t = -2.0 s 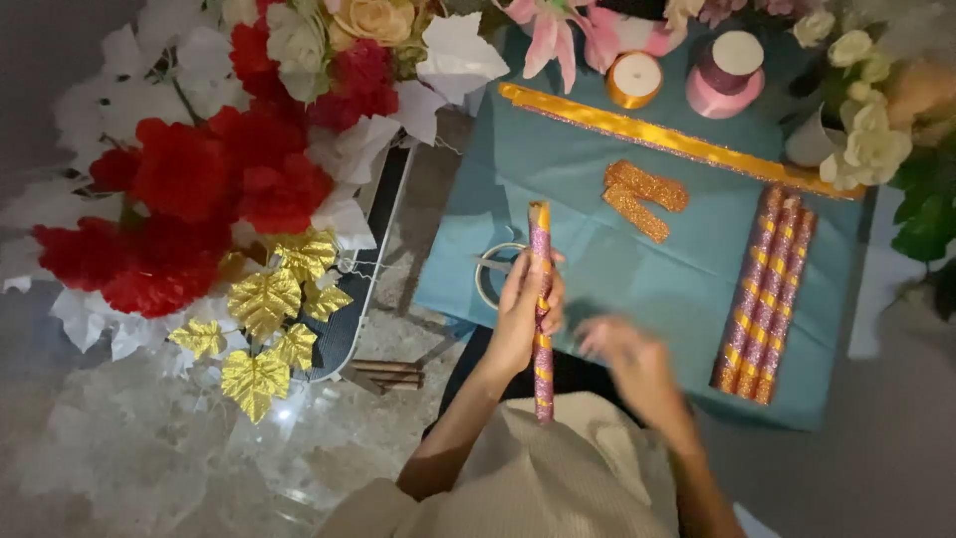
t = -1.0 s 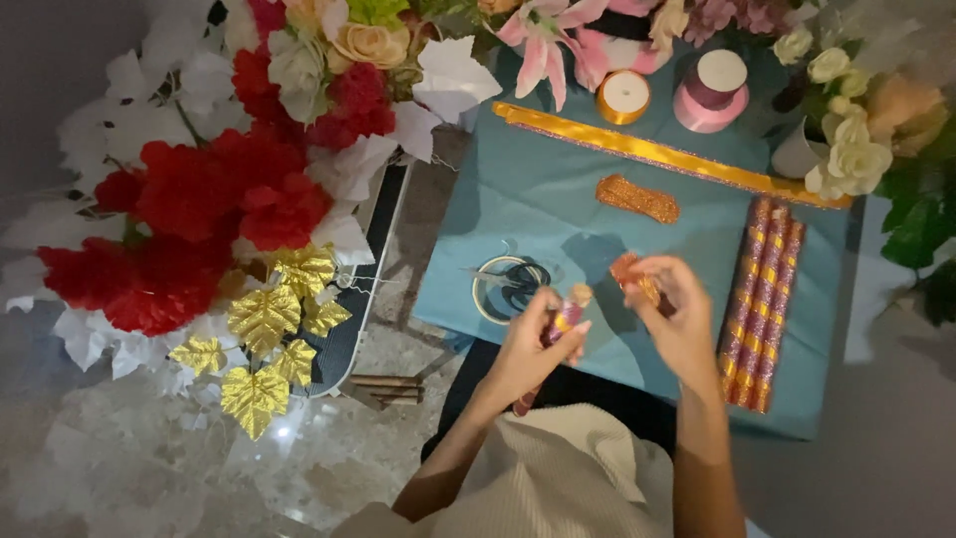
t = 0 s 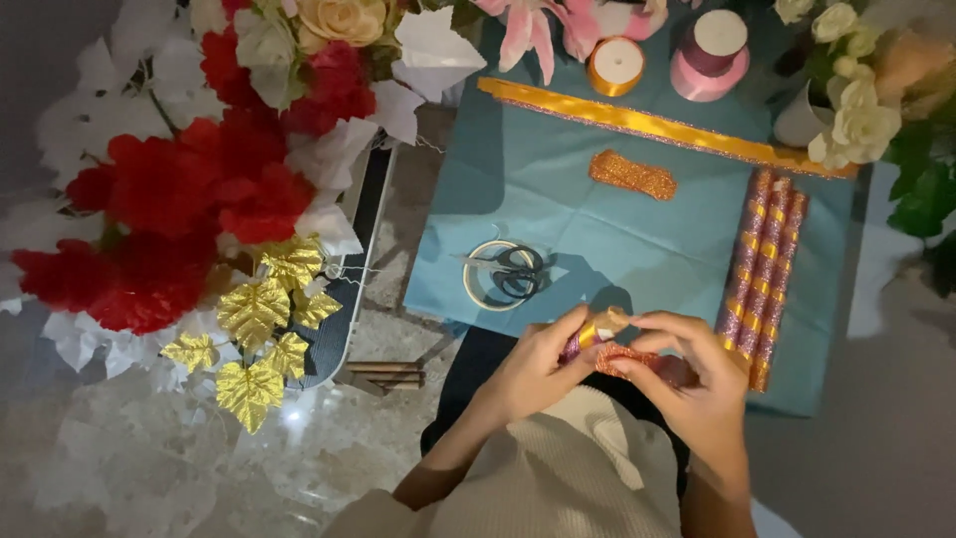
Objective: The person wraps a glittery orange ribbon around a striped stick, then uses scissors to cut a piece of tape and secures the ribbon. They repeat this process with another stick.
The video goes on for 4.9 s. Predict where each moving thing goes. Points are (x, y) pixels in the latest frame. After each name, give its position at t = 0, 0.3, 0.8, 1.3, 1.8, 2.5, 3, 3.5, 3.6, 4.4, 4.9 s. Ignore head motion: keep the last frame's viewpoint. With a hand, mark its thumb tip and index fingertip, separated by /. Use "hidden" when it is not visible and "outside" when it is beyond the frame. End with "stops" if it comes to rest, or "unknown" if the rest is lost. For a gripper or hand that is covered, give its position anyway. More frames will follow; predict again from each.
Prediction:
purple and gold striped stick: (583, 341) (591, 346) (592, 344) (595, 344) (587, 346) (529, 394) (504, 381) (500, 375) (506, 372) (548, 321) (579, 319)
glittery orange ribbon strip: (627, 359) (637, 352) (632, 348) (626, 350) (614, 353) (526, 396) (493, 381) (491, 377) (499, 372) (562, 301) (599, 299)
small white piece of tape: hidden hidden hidden hidden hidden hidden hidden (361, 324) (362, 324) (587, 345) (599, 318)
left hand: (606, 350)/(586, 348) (609, 360)/(597, 354) (609, 351)/(586, 367) (604, 348)/(621, 348) (597, 353)/(589, 378) (538, 398)/(546, 416) (507, 385)/(514, 406) (509, 377)/(506, 400) (511, 371)/(507, 397) (562, 324)/(560, 323) (591, 326)/(586, 321)
right hand: (613, 363)/(636, 319) (621, 348)/(637, 313) (620, 344)/(626, 318) (617, 345)/(616, 314) (612, 347)/(607, 318) (377, 351)/(380, 349) (361, 323)/(366, 324) (361, 321)/(364, 326) (363, 324)/(366, 326) (592, 345)/(597, 347) (608, 319)/(609, 322)

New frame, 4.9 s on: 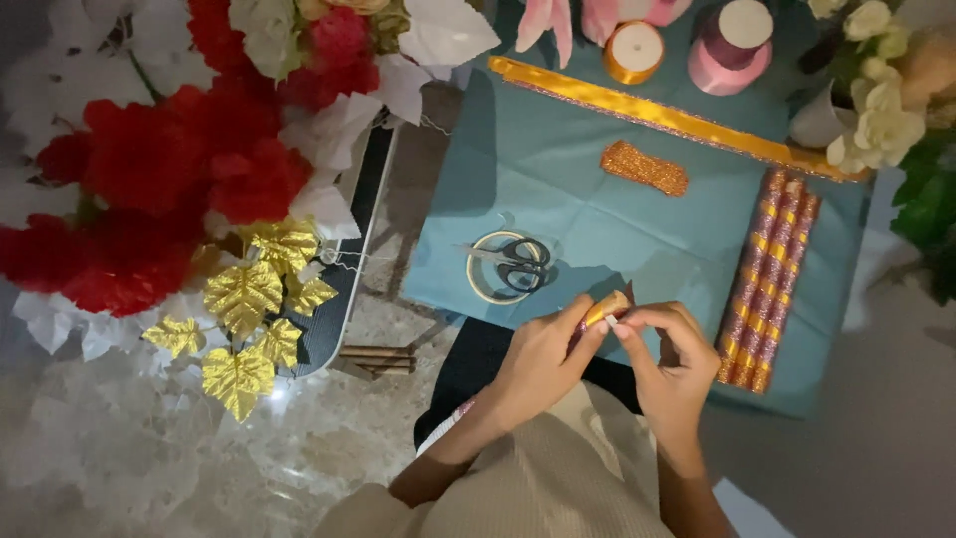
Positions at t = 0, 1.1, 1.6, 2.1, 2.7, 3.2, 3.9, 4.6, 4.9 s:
purple and gold striped stick: (589, 318) (616, 317) (630, 323) (645, 319) (619, 339) (642, 327) (631, 340) (619, 385) (637, 359)
glittery orange ribbon strip: (615, 302) (639, 304) (661, 309) (679, 307) (708, 307) (693, 303) (708, 324) (714, 336) (722, 335)
small white piece of tape: (611, 320) (640, 315) (657, 316) (674, 318) hidden hidden hidden hidden hidden
left hand: (602, 327)/(595, 320) (635, 329)/(617, 319) (650, 333)/(633, 317) (667, 330)/(650, 315) (668, 342)/(691, 305) (656, 330)/(678, 296) (655, 342)/(673, 296) (639, 363)/(669, 325) (656, 370)/(670, 314)
right hand: (620, 321)/(621, 324) (642, 310)/(674, 292) (647, 311)/(653, 296) (682, 306)/(662, 297) (675, 302)/(692, 292) (686, 308)/(698, 285) (695, 316)/(711, 322) (684, 346)/(677, 309) (678, 328)/(695, 304)

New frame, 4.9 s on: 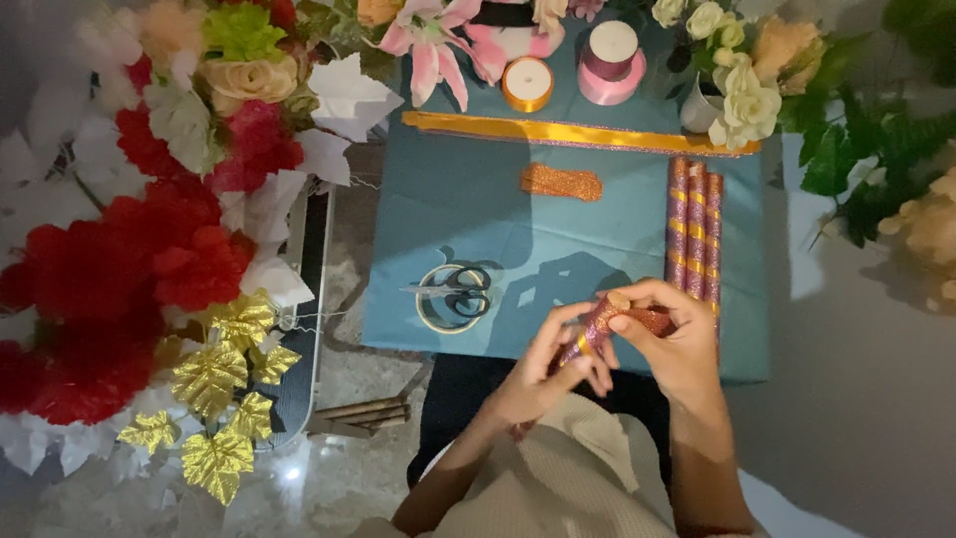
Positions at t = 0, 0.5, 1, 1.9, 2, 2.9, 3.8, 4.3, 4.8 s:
purple and gold striped stick: (574, 356) (576, 348) (561, 344) (565, 382) (566, 383) (563, 380) (554, 378) (541, 373) (484, 406)
glittery orange ribbon strip: (633, 317) (635, 317) (608, 309) (607, 311) (608, 312) (605, 308) (579, 312) (564, 311) (505, 348)
left hand: (590, 362)/(596, 307) (592, 347)/(597, 309) (576, 339)/(571, 289) (572, 358)/(581, 304) (573, 358)/(584, 305) (568, 345)/(584, 305) (578, 335)/(594, 318) (559, 329)/(576, 320) (500, 371)/(519, 358)
right hand: (594, 319)/(606, 294) (589, 310)/(609, 284) (611, 319)/(625, 321) (606, 310)/(620, 322) (608, 309)/(622, 323) (605, 302)/(622, 320) (569, 321)/(577, 302) (577, 302)/(565, 299) (384, 399)/(375, 403)

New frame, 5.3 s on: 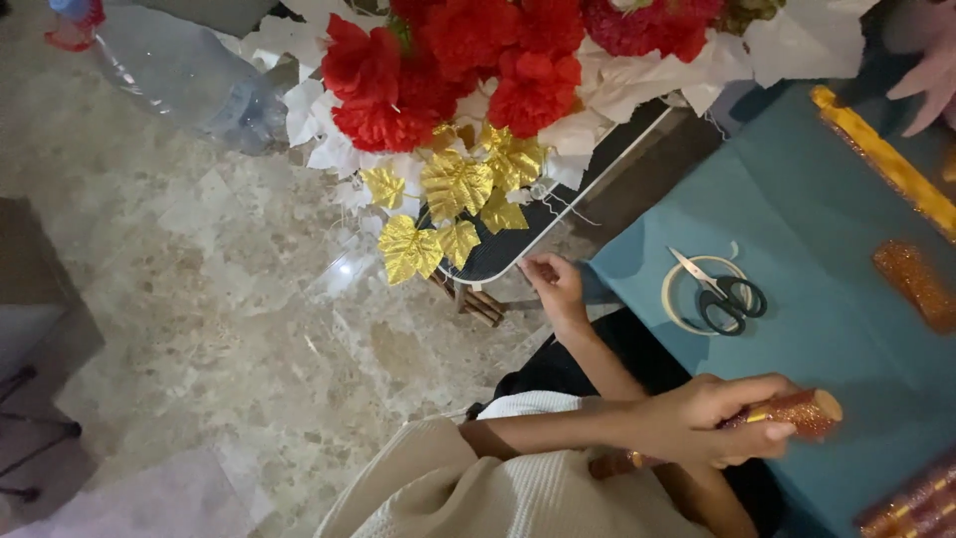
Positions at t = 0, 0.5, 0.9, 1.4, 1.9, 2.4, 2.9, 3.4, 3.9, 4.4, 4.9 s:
purple and gold striped stick: (724, 427) (725, 421) (728, 429) (770, 440) (805, 458) (805, 462) (789, 467) (812, 473) (804, 465) (810, 469) outside
glittery orange ribbon strip: (807, 412) (809, 403) (815, 388) (870, 410) (909, 433) (922, 439) (927, 443) (934, 438) (921, 427) (931, 431) outside
small white piece of tape: (520, 262) (531, 263) (642, 320) (939, 472) outside outside hidden hidden hidden hidden hidden
left hand: (781, 432)/(791, 435) (785, 419)/(795, 427) (794, 403)/(834, 387) (846, 414)/(881, 420) (885, 439)/(915, 453) (893, 448)/(931, 458) (871, 443)/(906, 462) (892, 440)/(932, 462) (872, 428)/(903, 446) (872, 433)/(907, 437) (797, 460)/(838, 442)
right hand: (522, 262)/(522, 264) (534, 264)/(538, 271) (767, 336)/(760, 313) (936, 477)/(955, 480) outside outside (945, 459)/(952, 417) (939, 442)/(929, 420) outside/(925, 414) (938, 434)/(930, 432) outside

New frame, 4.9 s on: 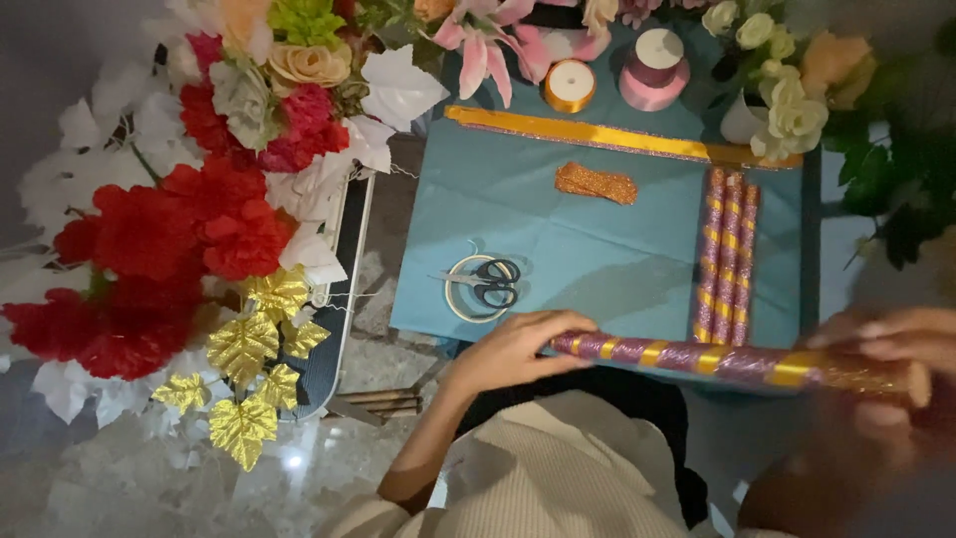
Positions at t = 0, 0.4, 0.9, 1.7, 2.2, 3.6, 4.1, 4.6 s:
purple and gold striped stick: (724, 363) (574, 284) (549, 304) (583, 335) (582, 335) (574, 346) (580, 357) (525, 371)
glittery orange ribbon strip: (874, 380) (689, 364) (537, 404) (583, 434) (549, 420) (516, 417) hidden hidden
glittery orange ribbon strip: (596, 184) (596, 184) (596, 184) (584, 174) (635, 158) (640, 284) (640, 297) (570, 295)
left hand: (581, 368)/(595, 334) (500, 235)/(494, 213) (557, 221)/(565, 221) (578, 246)/(599, 261) (610, 254)/(635, 269) (622, 290)/(626, 317) (616, 324)/(639, 324) (551, 317)/(587, 331)
right hand: (869, 398)/(868, 354) (672, 376)/(671, 357) (560, 383)/(549, 385) (583, 171)/(589, 170) (634, 152)/(629, 152) (642, 285)/(649, 285) (469, 370)/(463, 370) (355, 370)/(358, 367)

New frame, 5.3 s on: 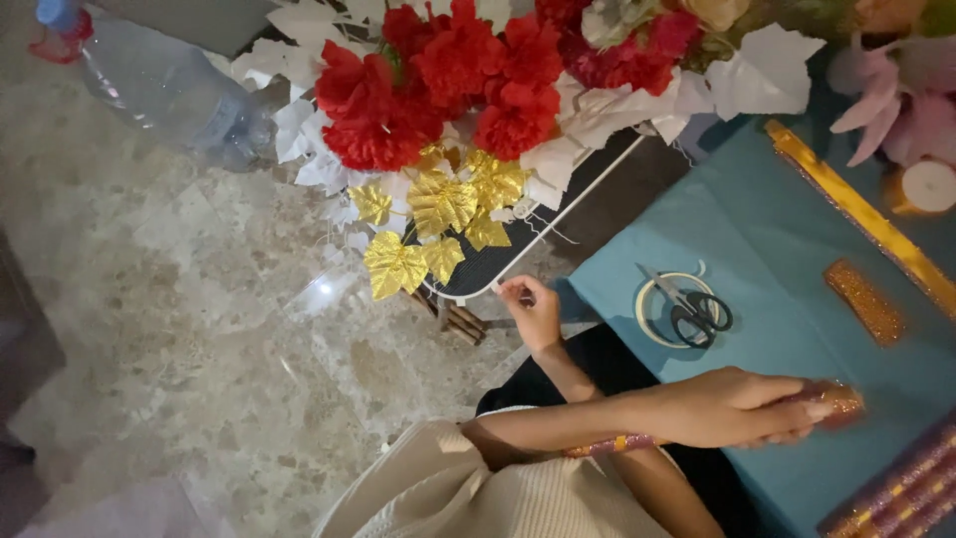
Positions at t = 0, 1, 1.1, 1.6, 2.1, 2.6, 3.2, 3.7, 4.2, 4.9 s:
purple and gold striped stick: (710, 426) (846, 427) (848, 434) (866, 445) (875, 447) (869, 444) (874, 442) (875, 441) (878, 446) (825, 475)
glittery orange ribbon strip: (835, 403) (901, 424) (905, 433) (923, 442) (935, 450) (915, 444) (921, 444) (914, 438) (919, 443) (945, 456)
small white piece of tape: (496, 287) (892, 473) (905, 467) (927, 460) (935, 461) (900, 443) (920, 450) (915, 445) (922, 453) hidden
left hand: (810, 404)/(853, 388) (876, 444)/(846, 438) (871, 450)/(858, 446) (902, 465)/(874, 452) (911, 469)/(879, 440) (896, 464)/(885, 434) (890, 459)/(885, 428) (903, 458)/(887, 426) (909, 464)/(885, 434) (879, 488)/(934, 453)
right hand: (497, 288)/(501, 293) (899, 475)/(899, 495) (902, 469)/(917, 478) (927, 462)/(939, 478) (952, 461)/(918, 431) (912, 438)/(887, 424) (913, 437)/(891, 419) (927, 447)/(899, 418) (926, 455)/(904, 424) (921, 449)/(932, 435)

